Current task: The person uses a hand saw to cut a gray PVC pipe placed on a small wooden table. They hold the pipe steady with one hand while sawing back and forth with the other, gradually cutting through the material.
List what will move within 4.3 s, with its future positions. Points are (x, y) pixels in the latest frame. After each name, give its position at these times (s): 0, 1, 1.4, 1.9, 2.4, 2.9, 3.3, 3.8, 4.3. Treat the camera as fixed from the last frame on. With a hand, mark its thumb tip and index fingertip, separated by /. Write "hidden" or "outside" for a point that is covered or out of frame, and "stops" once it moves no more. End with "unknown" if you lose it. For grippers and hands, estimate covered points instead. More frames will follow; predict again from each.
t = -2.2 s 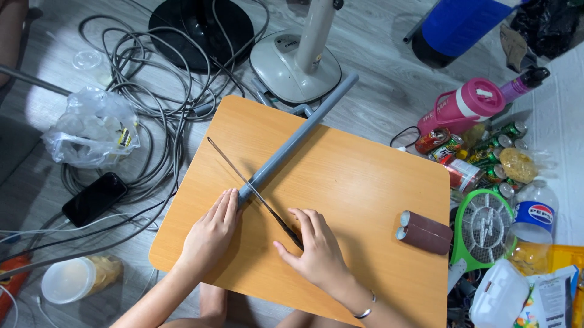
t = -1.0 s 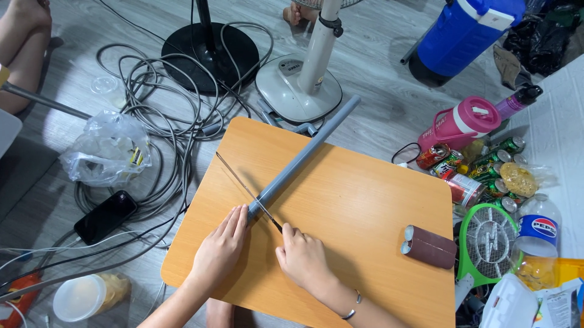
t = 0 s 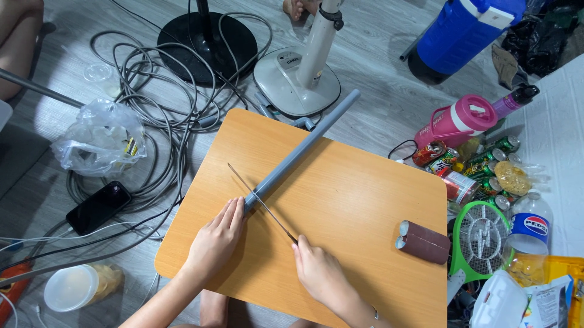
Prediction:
thin hand saw with black handle: (269, 211) (251, 192) (263, 202) (271, 181) (258, 194) (257, 196) (257, 195) (260, 202) (260, 202)
long gray PVC pipe: (295, 156) (297, 153) (298, 154) (296, 158) (297, 161) (299, 160) (300, 159) (297, 158) (303, 165)
left hand: (235, 227)/(241, 201) (243, 220)/(242, 200) (241, 221)/(240, 201) (245, 218)/(238, 204) (245, 218)/(238, 205) (246, 220)/(239, 205) stops
right hand: (294, 248)/(302, 253) (276, 229)/(284, 229) (293, 249)/(290, 239) (297, 229)/(289, 222) (291, 237)/(286, 225) (287, 240)/(285, 226) (286, 238)/(284, 225) (291, 247)/(293, 241) (287, 242)/(293, 246)

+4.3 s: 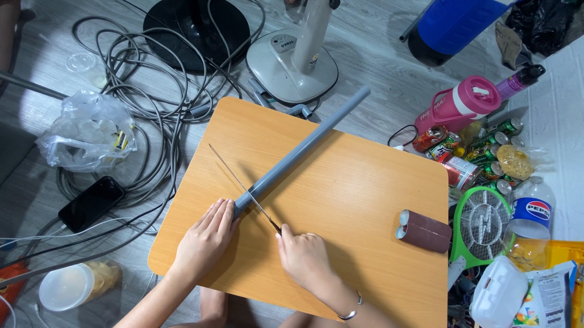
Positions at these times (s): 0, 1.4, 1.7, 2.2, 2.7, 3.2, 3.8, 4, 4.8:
thin hand saw with black handle: (252, 196) (260, 203) (256, 197) (253, 188) (256, 189) (243, 173) (254, 191) (242, 174) (247, 184)
right hand: (280, 236)/(286, 240) (286, 241)/(293, 244) (282, 237)/(289, 241) (274, 230)/(283, 232) (274, 231)/(283, 235) (263, 215)/(275, 213) (276, 229)/(288, 240) (261, 211)/(273, 219) (268, 224)/(280, 233)

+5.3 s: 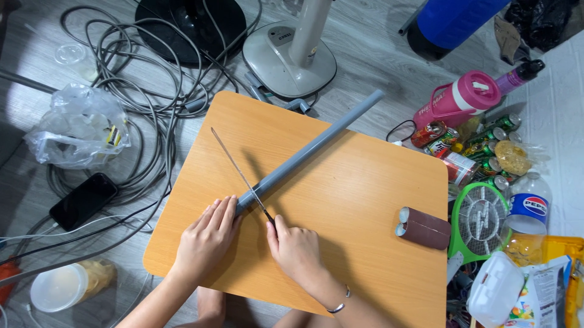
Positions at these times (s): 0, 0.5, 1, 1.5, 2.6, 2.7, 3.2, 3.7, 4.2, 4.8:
thin hand saw with black handle: (246, 181) (249, 189) (244, 183) (251, 196) (247, 197) (244, 197) (238, 190) (243, 198) (239, 190) (251, 205)
long gray PVC pipe: (303, 155) (302, 154) (302, 157) (298, 154) (290, 152) (290, 152) (290, 155) (292, 155) stops
left hand: (240, 215)/(234, 199) (243, 215)/(230, 201) (243, 216)/(232, 200) (240, 215)/(230, 199) (235, 214)/(222, 199) stops
right hand: (270, 224)/(279, 231) (273, 232)/(281, 232) (267, 226)/(277, 231) (275, 236)/(286, 242) (274, 237)/(287, 246) (269, 235)/(282, 243) (263, 236)/(279, 244) (269, 241)/(285, 255) (265, 234)/(280, 248) (278, 252)/(293, 263)

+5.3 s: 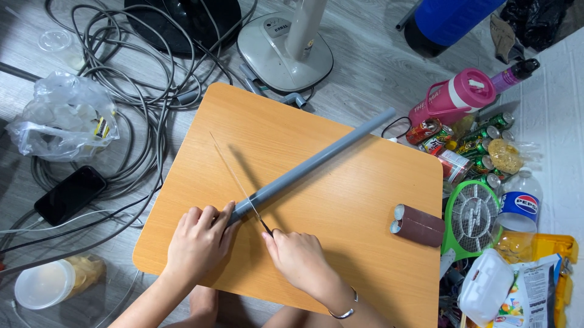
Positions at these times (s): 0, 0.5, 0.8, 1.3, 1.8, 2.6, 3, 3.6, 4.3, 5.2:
thin hand saw with black handle: (244, 190) (251, 199) (251, 166) (230, 178) (237, 178) (234, 183) (234, 183) (235, 184) (236, 181) (244, 198)
long gray PVC pipe: (306, 168) (274, 135) (277, 135) (281, 136) (295, 155) (294, 154) (295, 153) (289, 146) stops
left hand: (238, 221)/(230, 202) (220, 203)/(210, 186) (218, 198)/(208, 188) (219, 198)/(211, 186) (217, 200)/(214, 188) (223, 200)/(216, 183) (223, 200)/(217, 183) (227, 203)/(218, 188) (229, 203)/(218, 189) (221, 205)/(213, 186)
right hand: (264, 236)/(280, 249) (285, 241)/(298, 253) (279, 217)/(283, 214) (264, 220)/(265, 211) (265, 225)/(264, 216) (263, 230)/(263, 223) (263, 230)/(264, 225) (264, 231)/(268, 232) (258, 228)/(264, 232) (263, 244)/(270, 252)

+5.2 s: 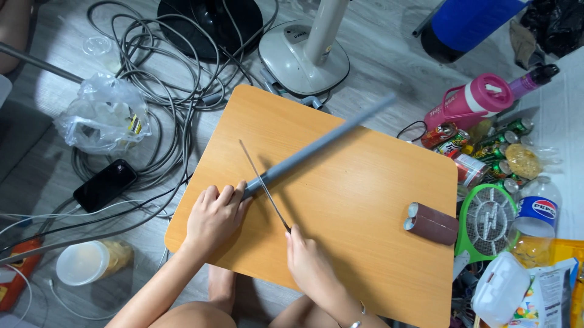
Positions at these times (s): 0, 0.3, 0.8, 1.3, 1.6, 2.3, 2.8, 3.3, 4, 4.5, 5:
thin hand saw with black handle: (269, 194) (252, 164) (280, 207) (263, 186) (261, 183) (259, 179) (259, 182) (275, 203) (270, 204) (249, 173) (273, 208)
long gray PVC pipe: (314, 148) (317, 152) (309, 146) (309, 147) (306, 143) (301, 145) (303, 147) (306, 150) (302, 144) (306, 148) (307, 148)
right hand: (287, 238)/(293, 245) (271, 208)/(276, 215) (300, 254)/(306, 255) (284, 229)/(289, 231) (282, 228)/(290, 230) (278, 224)/(287, 228) (278, 226)/(287, 230) (292, 246)/(299, 243) (291, 247)/(298, 249) (270, 215)/(277, 221) (295, 250)/(301, 249)

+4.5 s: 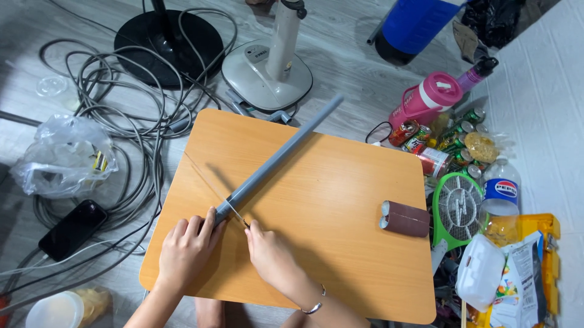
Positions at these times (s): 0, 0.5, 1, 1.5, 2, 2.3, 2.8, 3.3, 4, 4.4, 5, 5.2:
thin hand saw with black handle: (222, 194) (250, 226) (234, 207) (244, 216) (230, 202) (240, 210) (253, 220) (250, 218) (234, 199) (261, 226) (247, 212) (236, 203)
long gray PVC pipe: (275, 162) (276, 162) (268, 155) (264, 156) (266, 155) (257, 148) (253, 149) (258, 154) (275, 164) (279, 166) (268, 159) (270, 161)
left hand: (222, 224)/(211, 210) (225, 221)/(212, 211) (218, 218)/(206, 208) (212, 218)/(204, 208) (216, 219)/(209, 209) (213, 212)/(202, 202) (211, 215)/(198, 204) (215, 220)/(203, 209) (228, 226)/(214, 215) stops
right hand: (248, 233)/(256, 238) (278, 266)/(284, 263) (263, 241)/(269, 240) (275, 255)/(278, 247) (260, 239)/(265, 231) (270, 248)/(276, 242) (283, 258)/(291, 260) (280, 257)/(287, 255) (262, 240)/(272, 243) (289, 265)/(299, 270) (279, 252)/(288, 255) (267, 243)/(277, 247)

